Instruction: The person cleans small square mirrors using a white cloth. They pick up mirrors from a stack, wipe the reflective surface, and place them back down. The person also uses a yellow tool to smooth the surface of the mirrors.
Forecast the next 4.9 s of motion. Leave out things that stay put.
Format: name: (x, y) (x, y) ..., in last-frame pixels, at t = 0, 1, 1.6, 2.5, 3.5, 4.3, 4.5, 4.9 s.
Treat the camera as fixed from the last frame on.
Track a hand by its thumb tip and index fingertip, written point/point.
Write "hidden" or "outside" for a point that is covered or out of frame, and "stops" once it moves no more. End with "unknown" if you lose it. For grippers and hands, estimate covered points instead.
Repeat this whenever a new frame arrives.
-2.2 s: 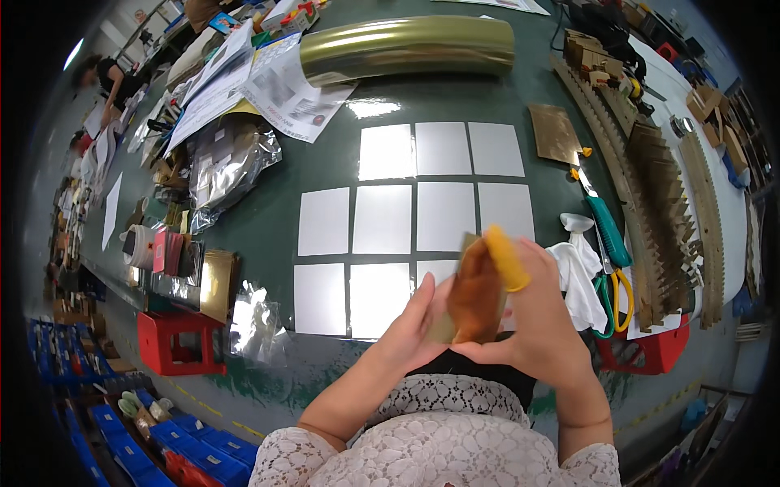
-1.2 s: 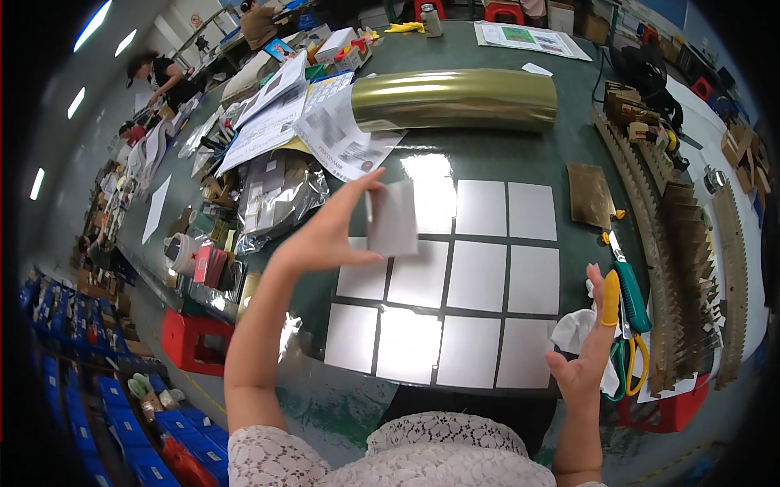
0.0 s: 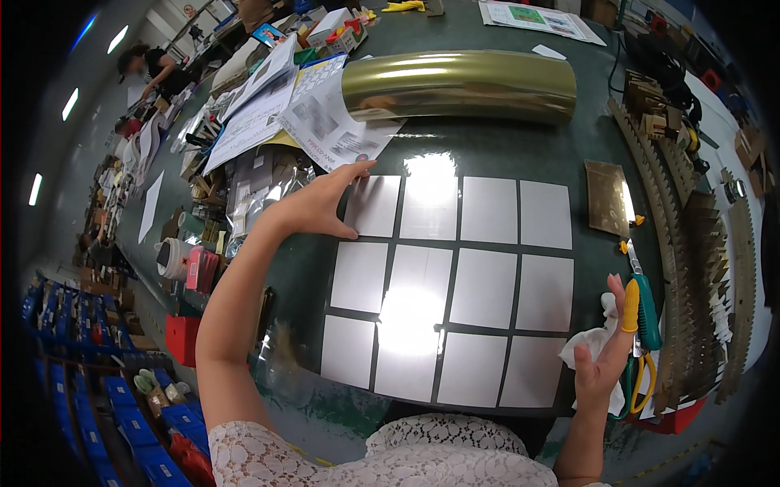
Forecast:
large gold-green film roll: (459, 85) (459, 85) (459, 85) (459, 85) (459, 85) (459, 67) (454, 58) (453, 60)
left hand: (352, 236)/(374, 160) (351, 224)/(366, 157) (590, 196)/(569, 171) (434, 295)/(449, 259) (473, 323)/(462, 274) (462, 339)/(451, 287) stops
right hand: (582, 345)/(623, 283) (565, 352)/(611, 298) (563, 352)/(596, 330) (574, 334)/(593, 316) (488, 134)/(480, 99) (451, 39)/(459, 4) (456, 15)/outside (472, 28)/(480, 24)

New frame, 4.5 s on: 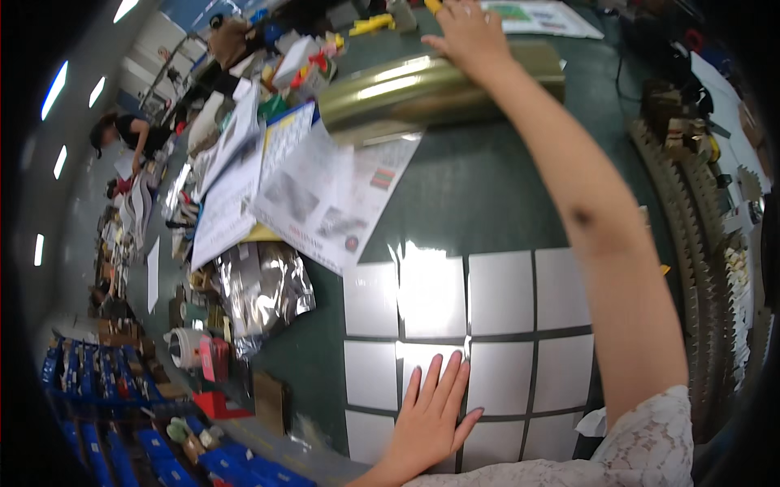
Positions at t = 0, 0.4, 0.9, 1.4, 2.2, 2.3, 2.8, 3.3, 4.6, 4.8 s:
left hand: (479, 412)/(463, 365) (479, 410)/(463, 365) (482, 410)/(460, 364) (492, 411)/(474, 364) (608, 248)/(567, 213) (605, 257)/(565, 221) (403, 146)/(384, 127) (301, 125)/(316, 137) (567, 258)/(557, 255) (602, 274)/(584, 281)
right hand: (432, 35)/(442, 3) (454, 50)/(463, 43) (474, 52)/(489, 34) (652, 185)/(672, 150) (617, 420)/(632, 416) (623, 419)/(636, 414) (612, 417)/(626, 410) (529, 466)/(536, 458) (534, 461)/(545, 455) (534, 462)/(547, 456)

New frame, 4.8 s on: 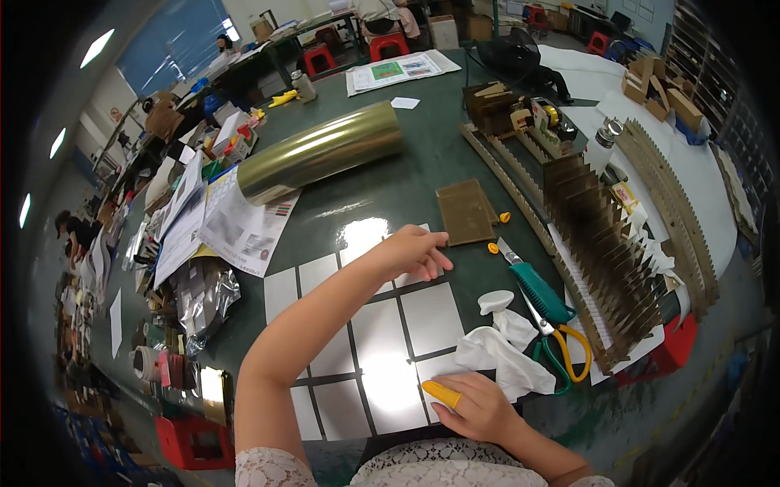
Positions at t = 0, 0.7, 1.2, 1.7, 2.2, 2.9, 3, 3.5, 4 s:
square gold mirror: (464, 212) (445, 254) (413, 383) (405, 389) (407, 392) (403, 389) (396, 384) (382, 372) (382, 374)
clear protective film: hidden hidden hidden hidden hidden hidden (421, 377) (385, 400) (389, 409)
left hand: (444, 235)/(440, 250) (409, 286)/(408, 297) (410, 403)/(421, 392) (409, 412)/(418, 401) (413, 415)/(422, 402) (410, 410)/(418, 396) (406, 403)/(414, 391) (390, 390)/(397, 377) (392, 394)/(399, 382)
right hand: (436, 405)/(443, 393) (457, 396)/(460, 386) (444, 394)/(466, 337) (448, 369)/(456, 339) (449, 368)/(453, 344) (442, 366)/(439, 356) (434, 384)/(430, 371) (419, 434)/(412, 425) (415, 441)/(409, 435)

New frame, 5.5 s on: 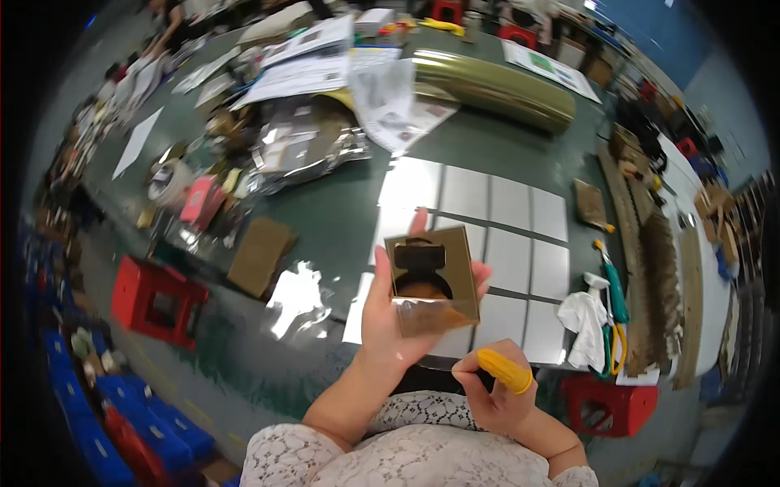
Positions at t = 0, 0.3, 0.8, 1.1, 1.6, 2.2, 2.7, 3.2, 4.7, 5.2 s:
square gold mirror: (431, 279) (213, 279) (216, 307) (266, 295) (401, 282) (483, 282) (482, 287) (485, 294) (496, 314) (625, 220)
clear protective film: (431, 329) (307, 424) (314, 321) hidden hidden hidden hidden hidden hidden hidden
left hand: (372, 249)/(421, 216) (170, 292)/(180, 244) (176, 308)/(186, 265) (214, 287)/(240, 241) (336, 248)/(391, 215) (439, 238)/(489, 224) (442, 240)/(485, 228) (446, 246)/(491, 237) (476, 270)/(510, 270) (494, 280)/(486, 259)
right hand: (455, 373)/(460, 365) (353, 405)/(334, 369) (331, 300)/(336, 270) (342, 320)/(339, 284) (459, 326)/(464, 296) (525, 334)/(529, 314) (521, 336)/(526, 318) (545, 331)/(556, 307) (480, 362)/(509, 287) (617, 200)/(652, 167)

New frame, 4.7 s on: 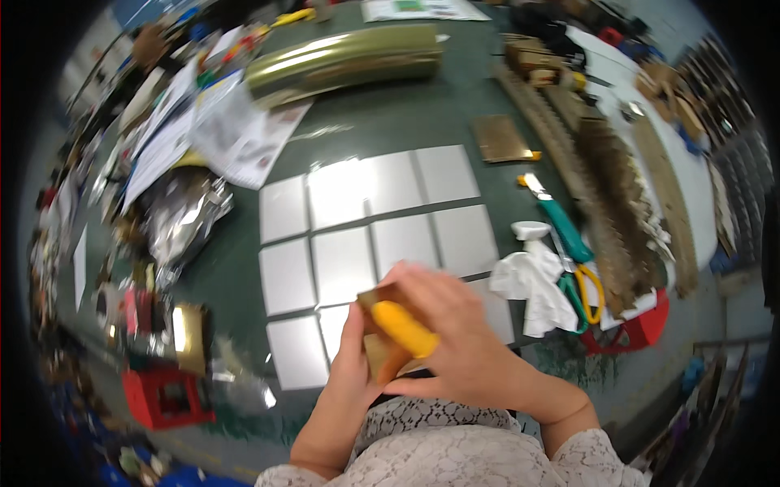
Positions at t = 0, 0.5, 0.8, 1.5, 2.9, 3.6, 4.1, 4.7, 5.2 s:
square gold mirror: (390, 335) (545, 142) (578, 93) (585, 111) (568, 104) hidden hidden hidden hidden
left hand: (347, 297)/(402, 271) (363, 307)/(375, 265) (353, 308)/(362, 271) (363, 308)/(375, 273) unknown
right hand: (396, 387)/(385, 307) (515, 127)/(554, 65) (550, 97)/(579, 72) (563, 118)/(591, 101) (549, 113)/(582, 94) (505, 167)/(503, 152) (516, 157)/(509, 144) (510, 173)/(506, 165) (521, 150)/(521, 141)

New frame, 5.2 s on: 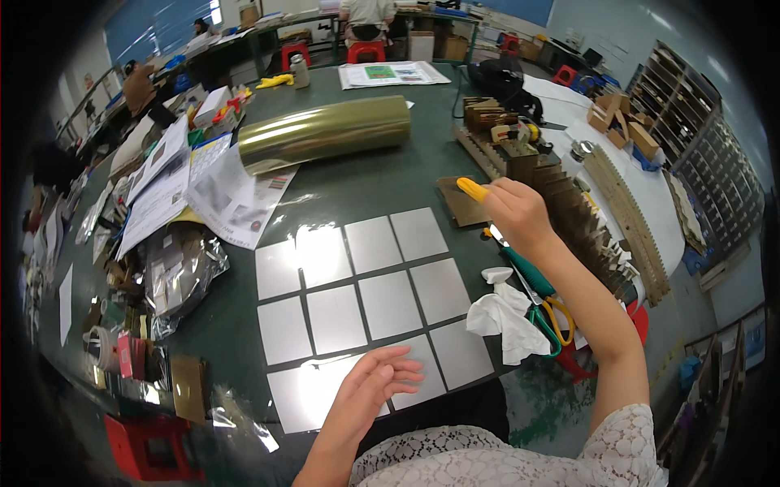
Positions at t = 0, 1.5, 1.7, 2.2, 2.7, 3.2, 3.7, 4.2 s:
square gold mirror: (469, 189) (414, 357) (408, 356) (404, 344) (405, 344) (404, 348) (376, 364) (303, 369)
clear protective film: hidden hidden hidden (392, 371) (396, 382) (406, 382) (369, 395) (312, 430)
left hand: (383, 362)/(406, 351) (409, 378)/(410, 360) (405, 373)/(406, 357) (393, 364)/(395, 348) (396, 368)/(393, 341) (383, 366)/(385, 330) (301, 354)/(364, 309) (239, 371)/(274, 317)
right hand: (484, 207)/(483, 200) (446, 332)/(441, 311) (440, 333)/(439, 317) (432, 398)/(426, 394) (439, 409)/(431, 400) (435, 417)/(430, 410) (417, 425)/(415, 408) (380, 460)/(363, 456)

